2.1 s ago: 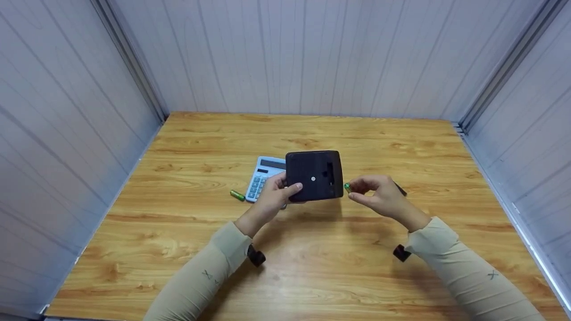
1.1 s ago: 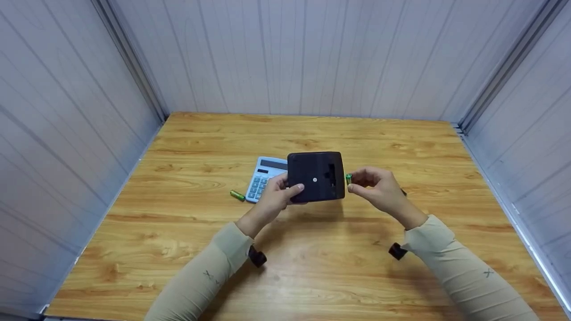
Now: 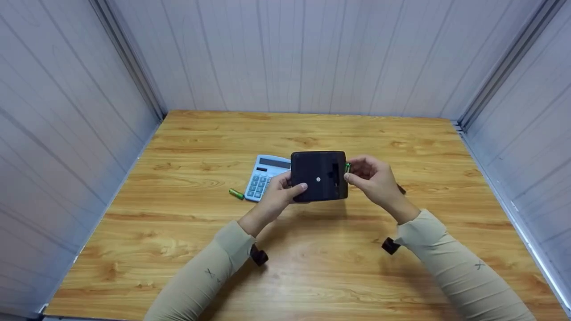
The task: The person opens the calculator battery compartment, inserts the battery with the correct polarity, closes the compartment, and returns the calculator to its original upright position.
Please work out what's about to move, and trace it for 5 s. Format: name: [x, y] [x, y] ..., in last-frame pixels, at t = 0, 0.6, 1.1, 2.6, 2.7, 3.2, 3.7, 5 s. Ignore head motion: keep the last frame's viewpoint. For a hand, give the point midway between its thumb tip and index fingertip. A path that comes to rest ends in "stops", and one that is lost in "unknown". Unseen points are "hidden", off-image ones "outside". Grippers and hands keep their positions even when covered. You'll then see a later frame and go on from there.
green battery: [347, 169] [343, 174] [342, 177] [342, 180] [342, 180] [342, 182] stops

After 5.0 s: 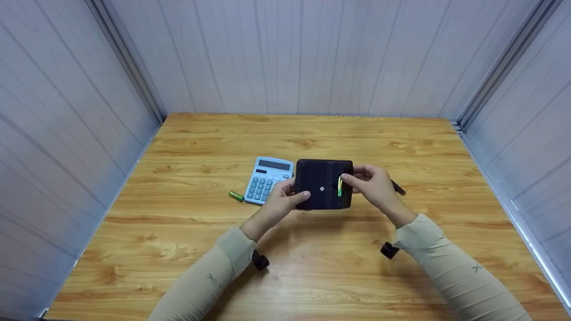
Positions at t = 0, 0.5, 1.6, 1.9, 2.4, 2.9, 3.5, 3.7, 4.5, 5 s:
right hand: [342, 172] [344, 173] [364, 166] [370, 164] [378, 164] [384, 165] [387, 166] [388, 167] [391, 174] [391, 181]

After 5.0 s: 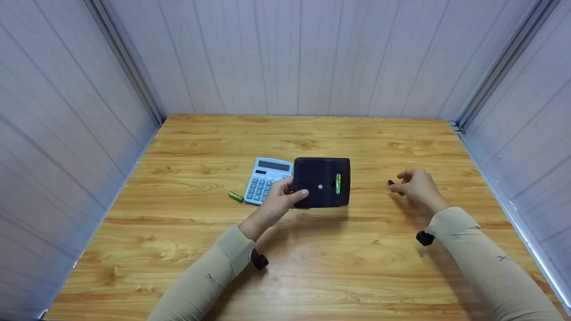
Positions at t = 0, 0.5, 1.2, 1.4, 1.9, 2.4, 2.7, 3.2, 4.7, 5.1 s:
small black battery cover: [393, 185] [393, 184] [392, 184] [392, 183] [394, 178] [392, 175] [389, 173] [389, 172] [385, 172] [383, 172]
right hand: [390, 181] [390, 183] [387, 186] [388, 186] [388, 181] [386, 177] [383, 176] [383, 174] [377, 172] [376, 172]

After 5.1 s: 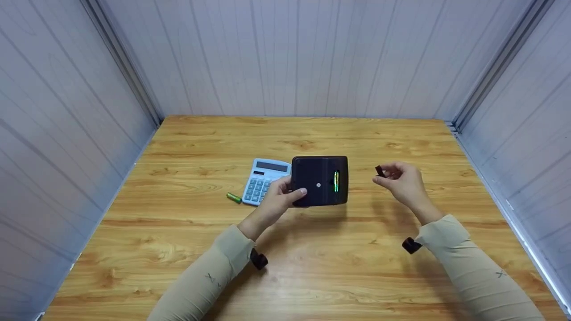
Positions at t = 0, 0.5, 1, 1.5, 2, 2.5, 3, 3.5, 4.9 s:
small black battery cover: [380, 171] [375, 172] [370, 172] [363, 171] [359, 172] [353, 173] [346, 175] [342, 176] [339, 178]
right hand: [373, 172] [368, 172] [363, 173] [357, 174] [353, 174] [347, 175] [342, 177] [338, 176] [336, 178]

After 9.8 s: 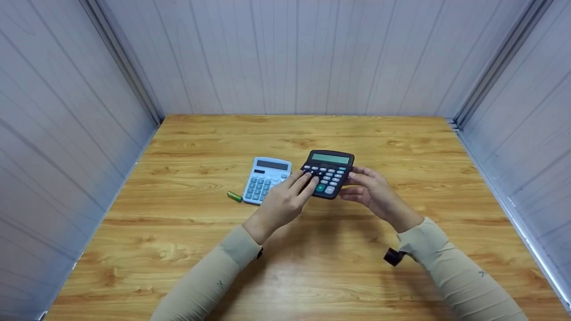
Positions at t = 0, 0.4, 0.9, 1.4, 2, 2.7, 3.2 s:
black calculator: [326, 174] [325, 174] [328, 175] [335, 173] [340, 165] [343, 161] [345, 159]
left hand: [311, 183] [313, 184] [315, 186] [317, 185] [314, 174] [319, 171] [321, 171]
right hand: [344, 171] [341, 171] [342, 175] [349, 172] [357, 163] [360, 155] [361, 152]

